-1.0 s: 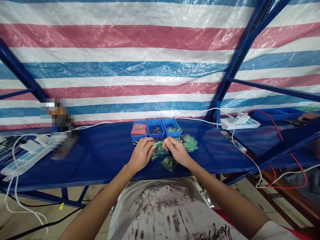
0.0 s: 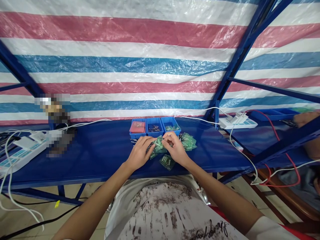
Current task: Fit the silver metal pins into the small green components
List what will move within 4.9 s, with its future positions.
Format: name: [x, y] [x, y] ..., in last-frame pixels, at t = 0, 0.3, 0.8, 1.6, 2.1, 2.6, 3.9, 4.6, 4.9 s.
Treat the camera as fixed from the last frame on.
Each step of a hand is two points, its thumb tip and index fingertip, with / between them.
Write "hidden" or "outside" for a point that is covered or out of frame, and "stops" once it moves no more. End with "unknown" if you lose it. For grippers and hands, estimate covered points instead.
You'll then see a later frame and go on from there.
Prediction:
small green plastic packet: [158, 143] [157, 143] [157, 145] [158, 143] [157, 144] [157, 145] [157, 144] [167, 129] [169, 128]
left hand: [154, 146]/[158, 139] [158, 150]/[158, 138] [154, 146]/[156, 146] [153, 145]/[157, 139] [155, 147]/[157, 139] [154, 146]/[156, 142] [154, 145]/[152, 146] [158, 150]/[152, 154] [159, 152]/[153, 154]
right hand: [163, 140]/[164, 138] [163, 141]/[161, 141] [160, 143]/[159, 142] [165, 141]/[159, 142] [163, 142]/[159, 141] [162, 143]/[162, 140] [162, 143]/[161, 142] [173, 138]/[168, 132] [172, 137]/[170, 128]

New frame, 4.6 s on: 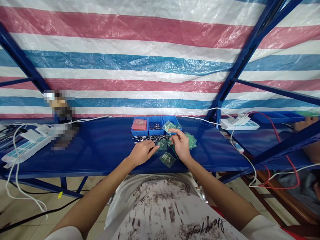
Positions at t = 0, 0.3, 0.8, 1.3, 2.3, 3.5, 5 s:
small green plastic packet: hidden hidden [153, 150] [153, 149] [154, 142] [156, 140] [159, 140]
left hand: [158, 147]/[152, 152] [160, 149]/[154, 152] [161, 153]/[158, 149] [158, 149]/[158, 148] [153, 142]/[157, 137] [151, 140]/[155, 135] [153, 142]/[158, 138]
right hand: [174, 136]/[169, 131] [173, 135]/[172, 126] [171, 134]/[169, 132] [169, 136]/[166, 136] [158, 147]/[153, 149] [163, 142]/[158, 140] [164, 139]/[164, 136]

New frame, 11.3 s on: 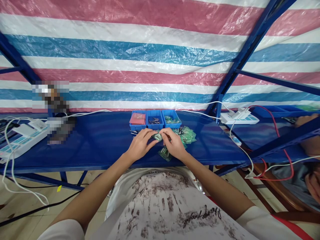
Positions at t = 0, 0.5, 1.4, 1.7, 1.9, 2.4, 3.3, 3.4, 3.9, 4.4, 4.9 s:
left hand: [157, 141]/[159, 133] [154, 137]/[154, 139] [155, 139]/[155, 137] stops

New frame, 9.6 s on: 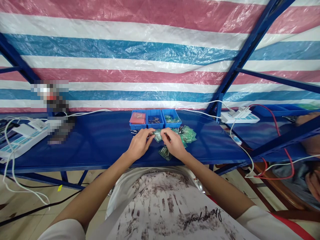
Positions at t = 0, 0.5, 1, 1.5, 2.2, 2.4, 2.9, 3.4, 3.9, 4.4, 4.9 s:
small green plastic packet: [158, 135] [164, 129] [168, 121] stops
left hand: [154, 137]/[155, 131] [155, 138]/[158, 136] [155, 140]/[159, 137] [156, 140]/[159, 137] [156, 140]/[159, 136] stops
right hand: [163, 135]/[161, 136] [170, 128]/[167, 131] [170, 128]/[166, 124] [166, 129]/[171, 116] [159, 138]/[158, 135] [162, 137]/[158, 135] [166, 132]/[159, 128] [167, 133]/[161, 133] [168, 133]/[161, 134] [166, 132]/[162, 128] [161, 134]/[159, 130]

